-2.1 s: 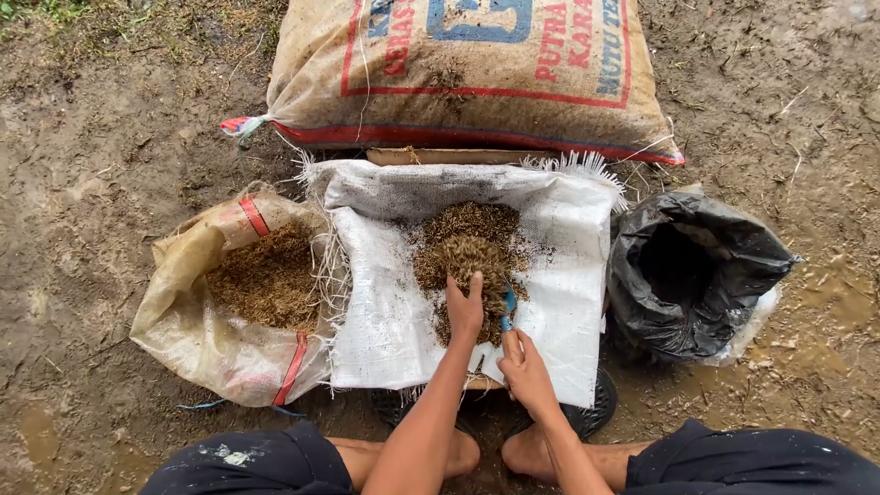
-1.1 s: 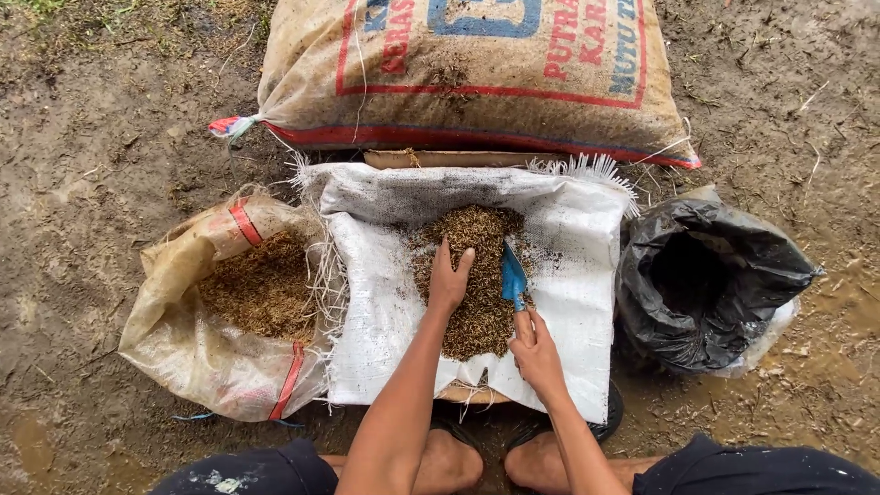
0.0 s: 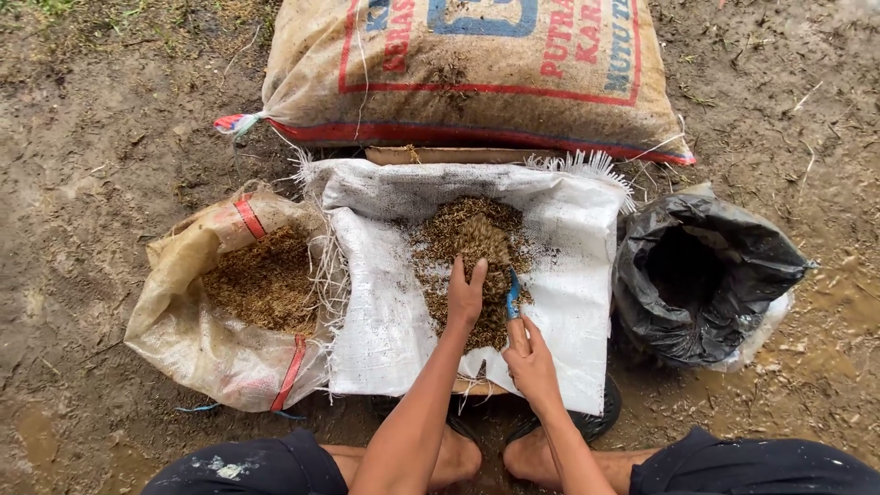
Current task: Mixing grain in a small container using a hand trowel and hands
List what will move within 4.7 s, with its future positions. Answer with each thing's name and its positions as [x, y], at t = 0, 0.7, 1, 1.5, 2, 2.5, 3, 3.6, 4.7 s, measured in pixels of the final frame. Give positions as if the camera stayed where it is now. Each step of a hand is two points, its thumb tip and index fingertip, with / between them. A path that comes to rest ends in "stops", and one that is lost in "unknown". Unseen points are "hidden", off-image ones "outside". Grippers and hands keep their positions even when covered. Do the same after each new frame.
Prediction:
blue hand trowel with wooden handle: [513, 302] [525, 327] [529, 311] [523, 321] [527, 316] [548, 311] [543, 306] [534, 316] [512, 291]
left hand: [483, 260]/[458, 252] [492, 313]/[450, 298] [462, 284]/[448, 280] [488, 264]/[473, 292] [508, 331]/[472, 308] [523, 306]/[518, 290] [517, 329]/[498, 329] [490, 326]/[477, 341] [460, 263]/[425, 250]
right hand: [508, 351]/[522, 314] [524, 376]/[542, 340] [526, 363]/[541, 327] [516, 370]/[539, 334] [525, 363]/[542, 329] [535, 356]/[558, 329] [528, 350]/[552, 326] [519, 358]/[544, 337] [507, 340]/[527, 311]

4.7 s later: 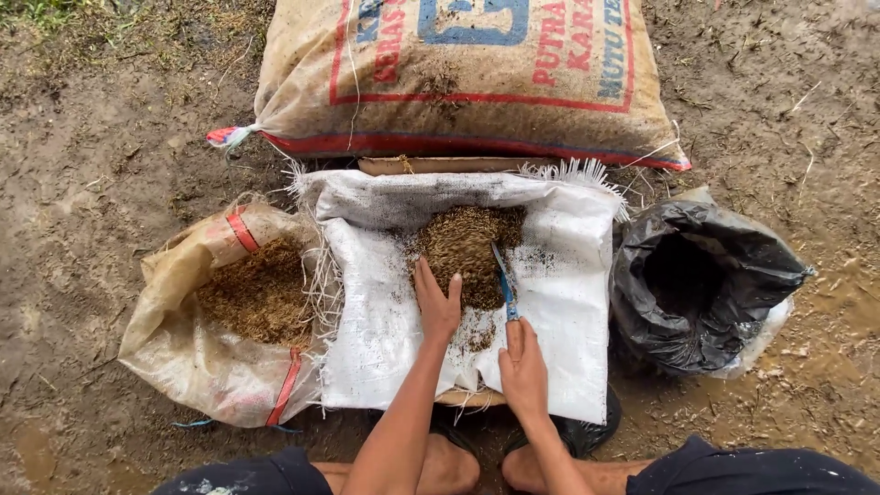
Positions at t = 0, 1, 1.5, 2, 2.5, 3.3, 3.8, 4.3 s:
blue hand trowel with wooden handle: [509, 298] [516, 273] [511, 283] [520, 291] [487, 314] [497, 317] [495, 295] [514, 277]
pile of brown grain mixture: [467, 254] [466, 259] [469, 261] [467, 262] [469, 269] stops
left hand: [456, 270]/[421, 258] [453, 262]/[441, 250] [442, 262]/[429, 250] [459, 259]/[429, 244] [452, 253]/[436, 248] [436, 267]/[437, 253] [440, 245]/[437, 229] [463, 225]/[445, 210]
right hand: [504, 349]/[524, 318] [522, 327]/[532, 289] [521, 339]/[530, 302] [514, 337]/[527, 316] [488, 344]/[493, 323] [501, 351]/[506, 327] [499, 345]/[518, 310] [509, 318]/[529, 295]

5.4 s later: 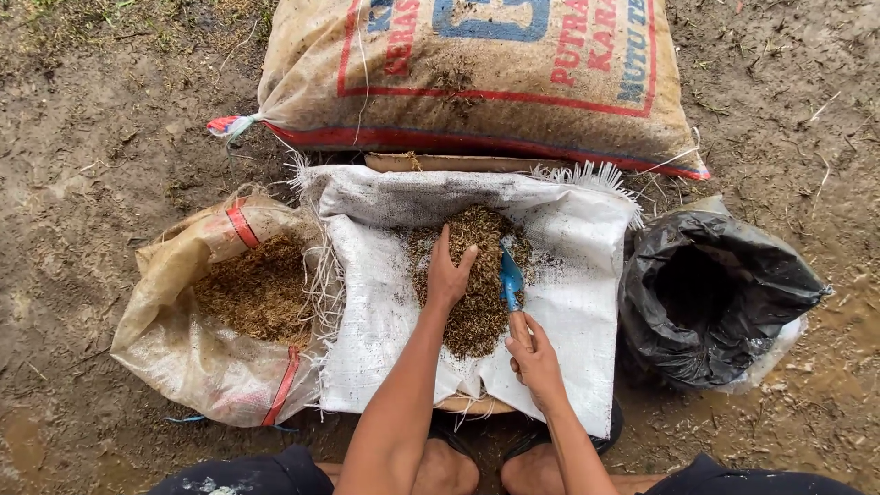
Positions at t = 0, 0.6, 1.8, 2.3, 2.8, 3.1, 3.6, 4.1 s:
blue hand trowel with wooden handle: [512, 297] [526, 264] [530, 271] [517, 295] [517, 306] [532, 268] [534, 294] [499, 321]
left hand: [476, 245]/[445, 223] [427, 242]/[434, 237] [477, 286]/[432, 269] [484, 264]/[460, 247] [452, 260]/[438, 243] [485, 302]/[441, 272] [478, 301]/[458, 248] [472, 270]/[454, 254]
right hand: [507, 340]/[522, 313] [539, 303]/[552, 287] [546, 289]/[560, 296] [529, 309]/[535, 321] [518, 313]/[521, 315] [541, 295]/[552, 286] [533, 320]/[540, 321] [488, 337]/[491, 346]

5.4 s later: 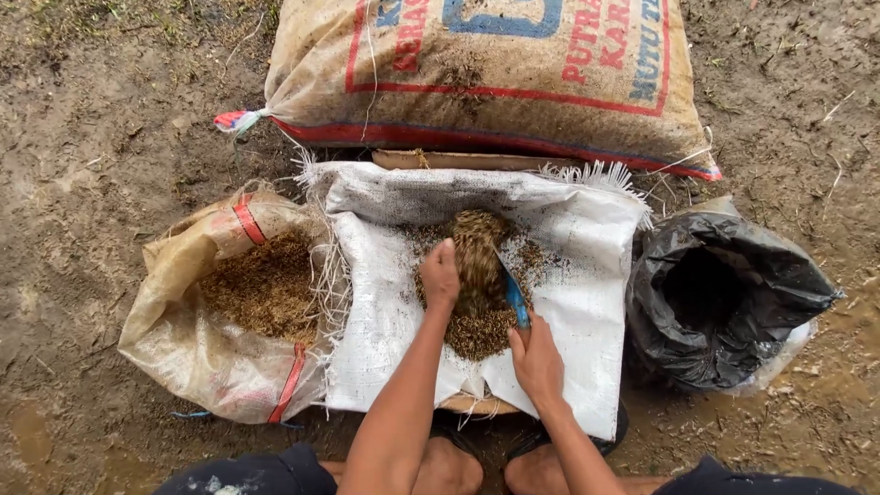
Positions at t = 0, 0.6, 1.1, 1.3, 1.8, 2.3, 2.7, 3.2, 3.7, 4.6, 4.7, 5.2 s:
blue hand trowel with wooden handle: [518, 302] [517, 293] [528, 311] [512, 318] [503, 340] [509, 340] [513, 299] [525, 297] [499, 343] [511, 306] [532, 301] [541, 317]
left hand: [451, 245]/[456, 251] [481, 246]/[487, 244] [478, 294]/[438, 274] [484, 286]/[444, 270] [463, 277]/[446, 280] [453, 280]/[447, 274] [450, 258]/[447, 241] [485, 254]/[456, 230] [469, 269]/[454, 261] [445, 255]/[436, 250] [467, 264]/[434, 245] [520, 334]/[510, 317]
right hand: [512, 332]/[523, 322] [505, 321]/[516, 313] [519, 341]/[522, 343] [496, 346]/[504, 341] [494, 352]/[498, 343] [500, 352]/[508, 339] [502, 339]/[523, 314] [512, 328]/[523, 320] [491, 342]/[499, 352] [502, 348]/[522, 321] [520, 341]/[543, 315] [531, 350]/[550, 333]

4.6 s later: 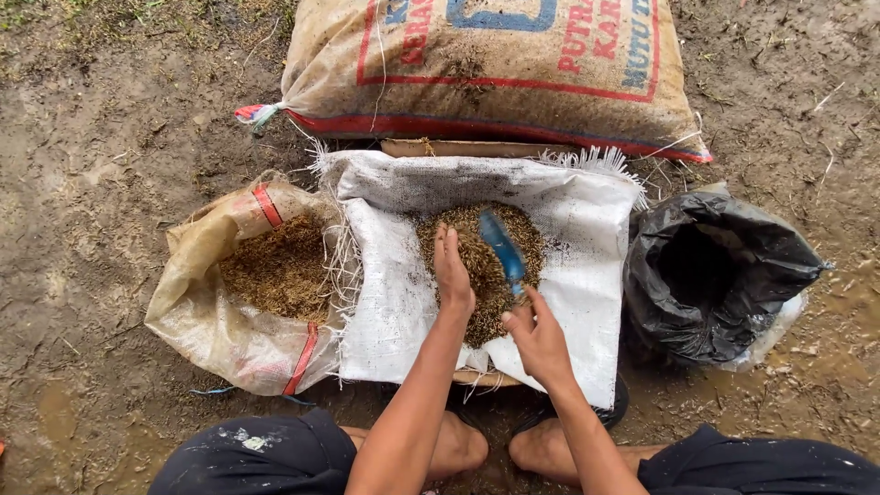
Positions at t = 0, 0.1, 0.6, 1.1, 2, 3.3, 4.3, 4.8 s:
blue hand trowel with wooden handle: [513, 275] [533, 272] [542, 292] [548, 288] [544, 281] [509, 306] [551, 265] [521, 274]
pile of brown grain mixture: [481, 267] [481, 269] [477, 263] [476, 259] [479, 248] [483, 259] stops
left hand: [451, 225]/[442, 225] [471, 236]/[440, 221] [522, 309]/[512, 295] [503, 303]/[496, 303] [464, 257]/[443, 231] [448, 243]/[451, 244] [459, 214]/[426, 211] [484, 223]/[459, 208]
right hand: [504, 313]/[523, 290] [522, 307]/[544, 286] [532, 322]/[551, 308] [542, 322]/[557, 310] [529, 315]/[545, 306] [509, 322]/[516, 306] [537, 298]/[556, 281] [509, 298]/[520, 279]

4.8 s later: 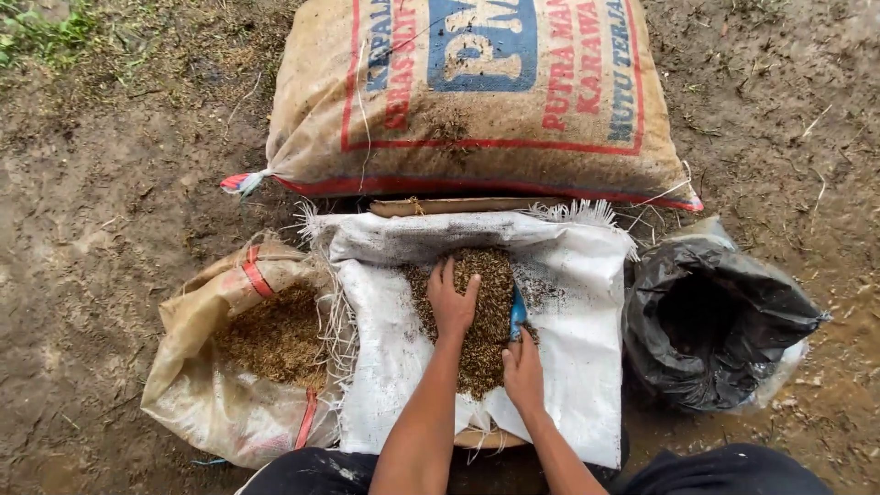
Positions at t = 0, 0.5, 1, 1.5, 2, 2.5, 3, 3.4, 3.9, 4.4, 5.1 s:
blue hand trowel with wooden handle: [517, 323] [505, 348] [513, 351] [511, 352] [519, 319] [526, 340] [513, 360] [503, 351] [508, 321] [535, 317] [537, 323]
left hand: [476, 274]/[451, 257] [454, 283]/[437, 285] [449, 286]/[436, 288] [448, 282]/[435, 283] [448, 301]/[431, 278] [497, 344]/[453, 314] [499, 317]/[473, 303] [463, 298]/[450, 281] [453, 285]/[455, 274] [442, 260]/[416, 263] [462, 272]/[432, 254]
right hand: [507, 349]/[517, 327] [500, 362]/[511, 343] [509, 371]/[521, 343] [503, 373]/[519, 339] [514, 360]/[531, 325] [520, 380]/[534, 356] [510, 372]/[518, 355] [500, 379]/[511, 349] [501, 368]/[519, 333] [524, 353]/[544, 328] [526, 361]/[543, 330]

